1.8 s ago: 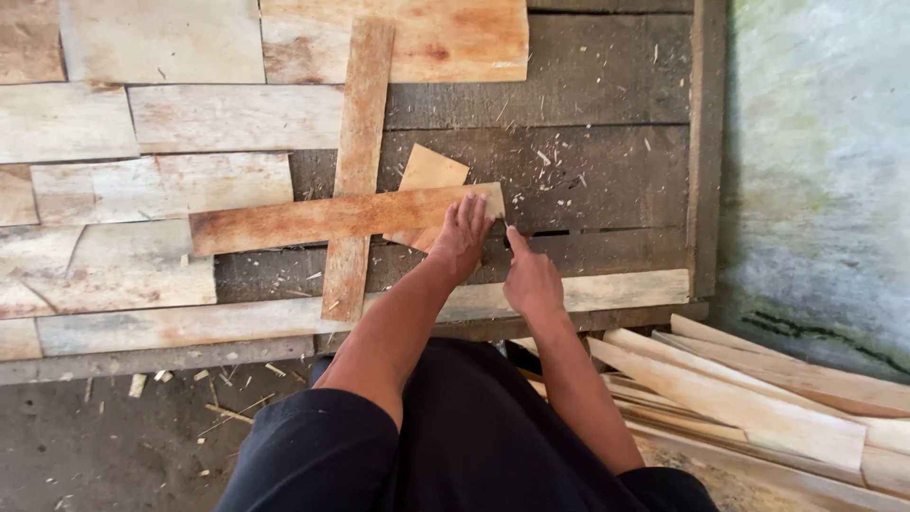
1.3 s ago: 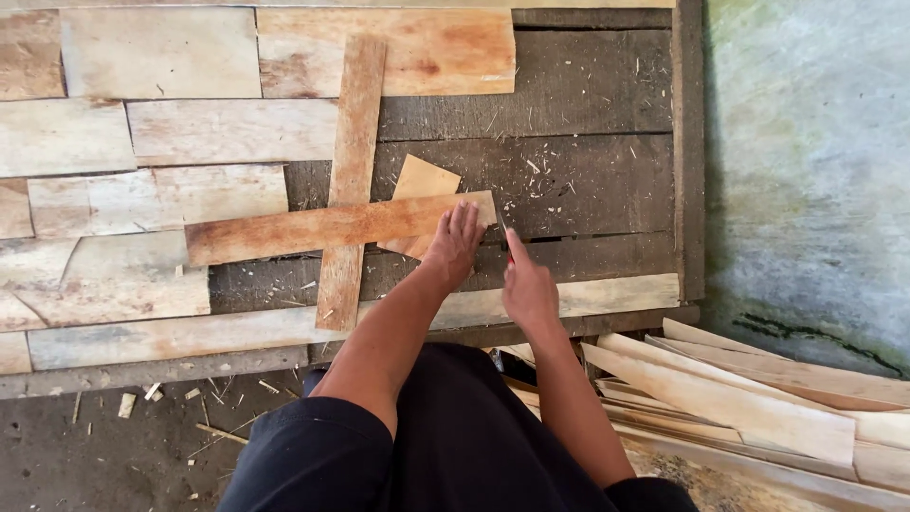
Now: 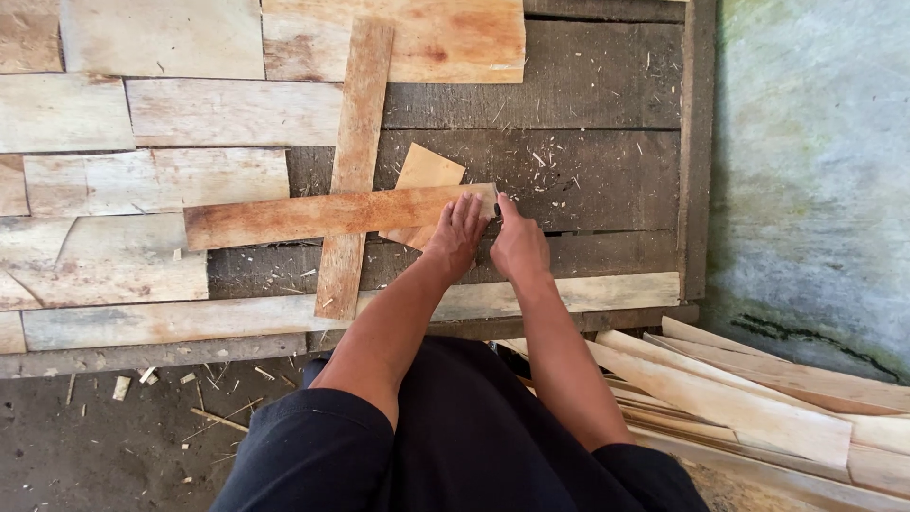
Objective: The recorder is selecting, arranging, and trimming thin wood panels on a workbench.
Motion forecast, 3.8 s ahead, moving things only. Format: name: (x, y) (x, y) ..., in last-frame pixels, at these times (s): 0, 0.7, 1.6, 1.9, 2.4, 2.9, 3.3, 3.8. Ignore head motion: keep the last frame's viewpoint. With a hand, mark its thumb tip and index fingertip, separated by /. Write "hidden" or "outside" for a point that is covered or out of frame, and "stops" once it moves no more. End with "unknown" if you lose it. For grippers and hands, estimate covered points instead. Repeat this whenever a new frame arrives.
red utility knife: (499, 208) (504, 237) (496, 206) (496, 203) (499, 233) (531, 198) (526, 185) (535, 194)
left hand: (476, 263)/(485, 215) (471, 254)/(485, 212) (474, 260)/(482, 211) (470, 250)/(482, 210) (466, 258)/(481, 213) (440, 226)/(470, 195) (427, 223)/(439, 195) (431, 198)/(444, 174)
right hand: (507, 227)/(506, 195) (516, 271)/(510, 232) (502, 235)/(505, 195) (503, 232)/(504, 191) (512, 256)/(508, 222) (534, 217)/(540, 217) (535, 209)/(545, 198) (495, 253)/(473, 246)

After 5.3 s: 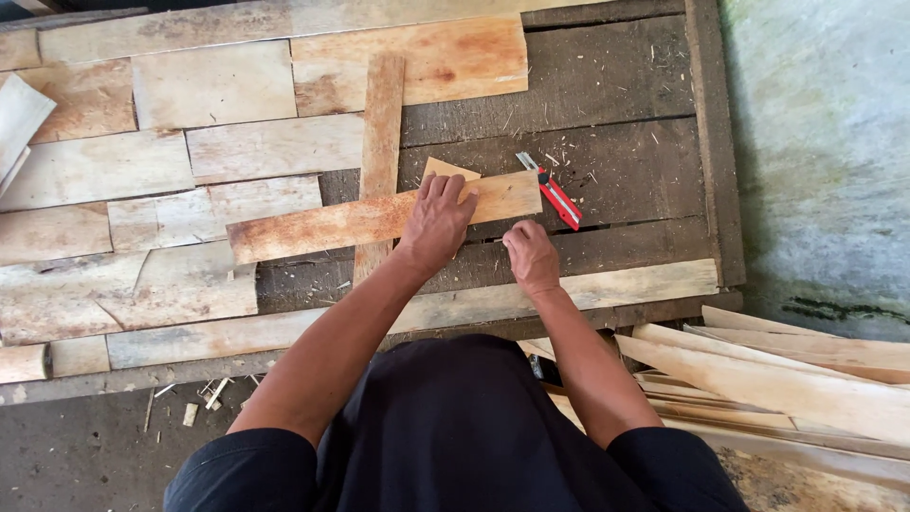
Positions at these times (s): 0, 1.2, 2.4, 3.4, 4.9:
long orange-brown wood strip: (384, 218) (501, 115) (661, 136) (659, 117) (671, 137)
left hand: (461, 216)/(473, 188) (555, 237)/(576, 217) (604, 21)/outside (601, 31)/outside (501, 152)/(494, 98)
right hand: (506, 241)/(509, 239) (558, 252)/(601, 212) (681, 208)/(728, 190) (684, 197)/(718, 182) (554, 186)/(575, 156)

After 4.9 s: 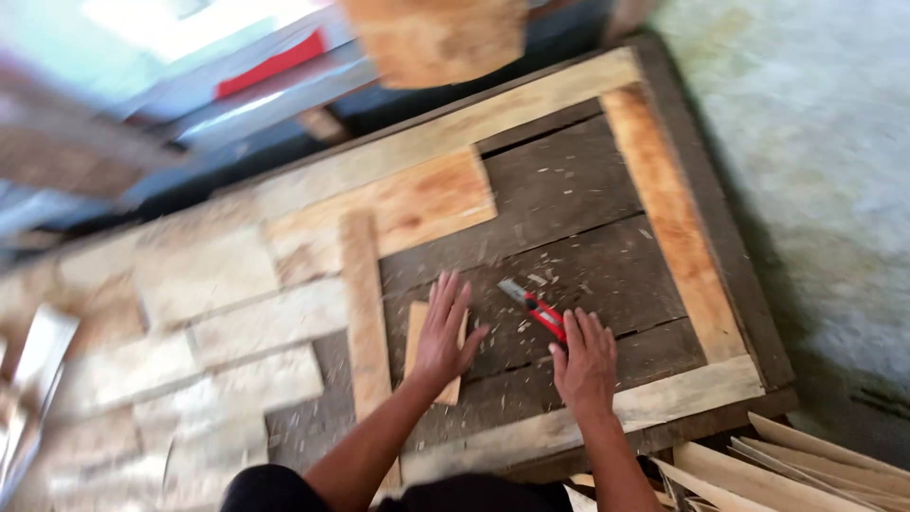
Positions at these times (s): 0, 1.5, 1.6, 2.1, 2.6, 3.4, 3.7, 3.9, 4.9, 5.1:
long speckled tan wood strip: (367, 341) (381, 405) (411, 402) outside outside outside outside outside outside outside
left hand: (486, 328)/(466, 284) outside/(322, 472) outside/(331, 467) (421, 444)/(395, 396) (426, 450)/(404, 401) (428, 456)/(410, 407) (430, 456)/(414, 407) (428, 457)/(413, 406) (424, 464)/(413, 416) (424, 464)/(412, 416)
right hand: (553, 345)/(568, 311) (377, 477)/(377, 454) (398, 464)/(403, 448) outside outside outside outside outside outside outside

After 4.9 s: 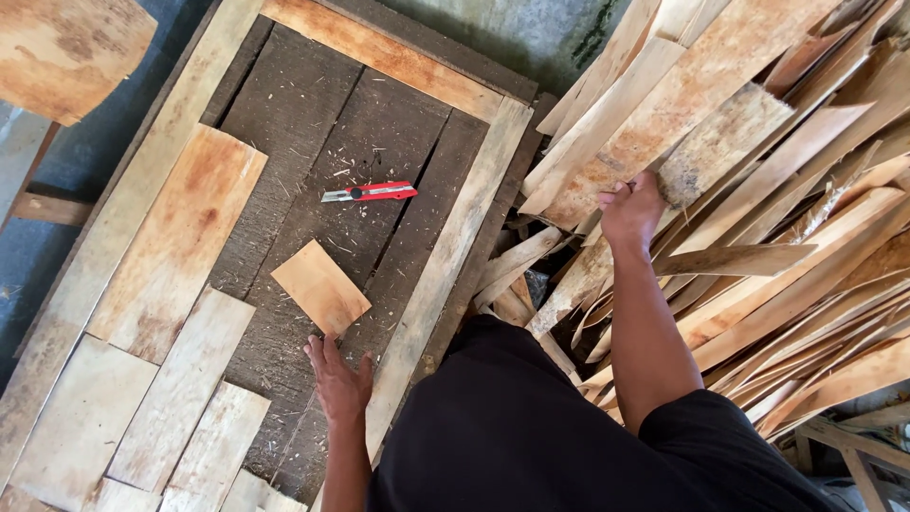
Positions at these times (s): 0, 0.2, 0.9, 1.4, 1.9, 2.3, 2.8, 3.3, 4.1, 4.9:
red utility knife: (373, 192) (373, 192) (373, 192) (373, 192) (346, 182) (364, 157) (359, 182) (337, 266) (345, 283) (344, 290)
long speckled tan wood strip: (682, 100) (693, 102) (674, 108) (609, 160) hidden hidden hidden hidden hidden hidden
small orange wood piece: (321, 289) (321, 289) (321, 289) (321, 289) (321, 289) (321, 289) (321, 289) (307, 302) (311, 304) (259, 458)
left hand: (369, 356)/(329, 335) (370, 356)/(329, 336) (374, 356)/(331, 336) (353, 356)/(296, 350) (343, 444)/(300, 459) (339, 458)/(302, 479) (323, 424)/(291, 430) (311, 368)/(293, 367) (313, 367)/(310, 366) (279, 503)/(277, 497)
right hand: (621, 184)/(623, 178) (624, 185)/(625, 181) (614, 184)/(621, 192) (468, 215)/(473, 209) (368, 213)/(349, 196) (378, 191)/(363, 163) (364, 214)/(363, 193) (334, 315)/(335, 303) (338, 335)/(336, 323) (344, 320)/(322, 307)

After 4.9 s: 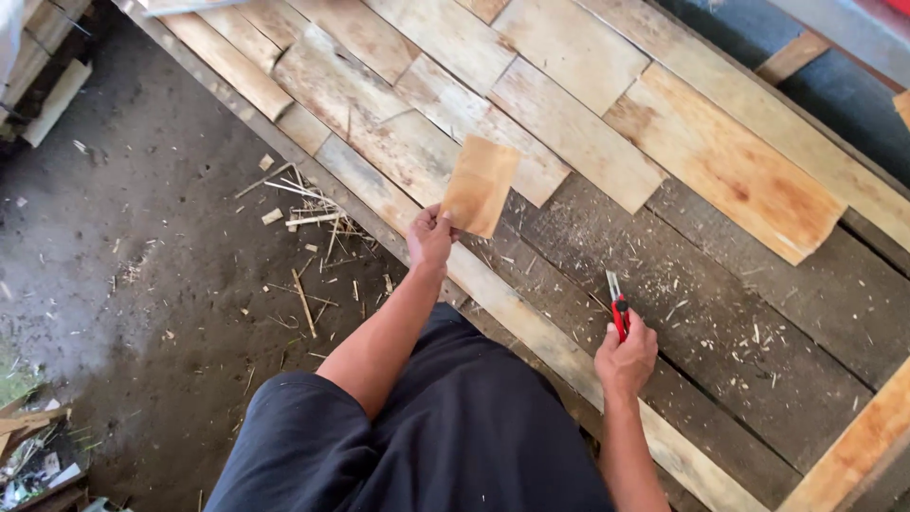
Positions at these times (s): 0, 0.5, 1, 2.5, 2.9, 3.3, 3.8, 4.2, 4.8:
red utility knife: (619, 309) (617, 323) (629, 325) (614, 331) (613, 320) (614, 306) (590, 323) (632, 389) (618, 373)
small orange wood piece: (479, 186) (461, 126) (445, 135) stops
pale rectangular wood panel: outside outside outside outside (286, 46) (356, 95) (494, 257) (546, 308) (527, 296)
left hand: (448, 212)/(449, 206) (426, 141)/(425, 138) (373, 113)/(373, 116) (227, 12)/(212, 18) (308, 90)/(297, 87) (362, 137)/(353, 135) (465, 279)/(464, 271) (433, 251)/(473, 270) (464, 277)/(473, 268)
right hand: (611, 326)/(631, 309) (602, 332)/(621, 316) (605, 334)/(622, 328) (586, 333)/(607, 328) (584, 328)/(607, 322) (590, 315)/(608, 308) (550, 313)/(558, 312) (596, 369)/(594, 373) (581, 356)/(600, 342)

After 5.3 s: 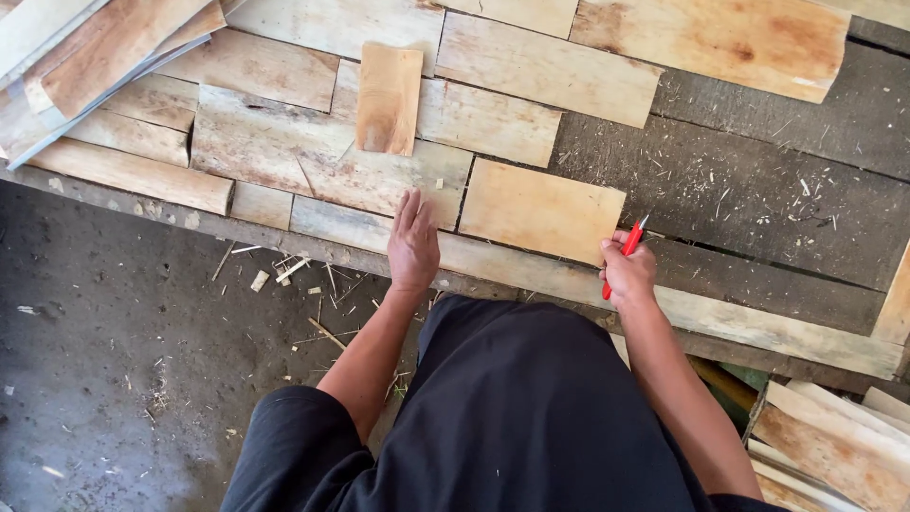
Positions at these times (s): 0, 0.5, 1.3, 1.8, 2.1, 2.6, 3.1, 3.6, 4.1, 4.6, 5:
red utility knife: (628, 249) (632, 243) (628, 226) (644, 245) (638, 239) (635, 239) (628, 239) (632, 240) (623, 232) (613, 216) (641, 222)
pale rectangular wood panel: (542, 212) (545, 209) (422, 129) (349, 106) (323, 119) stops
wide reddish-brown split wood panel: (125, 46) (125, 46) (125, 46) (125, 46) (125, 46) (125, 46) (69, 55) (56, 43) (207, 65) (382, 80) (514, 112)
left hand: (432, 225)/(429, 203) (435, 232)/(427, 209) (361, 181)/(354, 167) (305, 147)/(297, 136) (255, 134)/(236, 132) (185, 33)/(187, 37) outside/(129, 11) (153, 28)/(152, 26) (319, 117)/(314, 121) (459, 164)/(452, 172) (547, 219)/(544, 224)
right hand: (603, 240)/(608, 236) (608, 236)/(612, 232) (609, 218)/(607, 210) (623, 236)/(621, 234) (616, 234)/(614, 233) (611, 237)/(611, 237) (605, 236)/(605, 236) (608, 239)/(608, 240) (601, 231)/(600, 233) (589, 211)/(588, 201) (609, 214)/(617, 196)

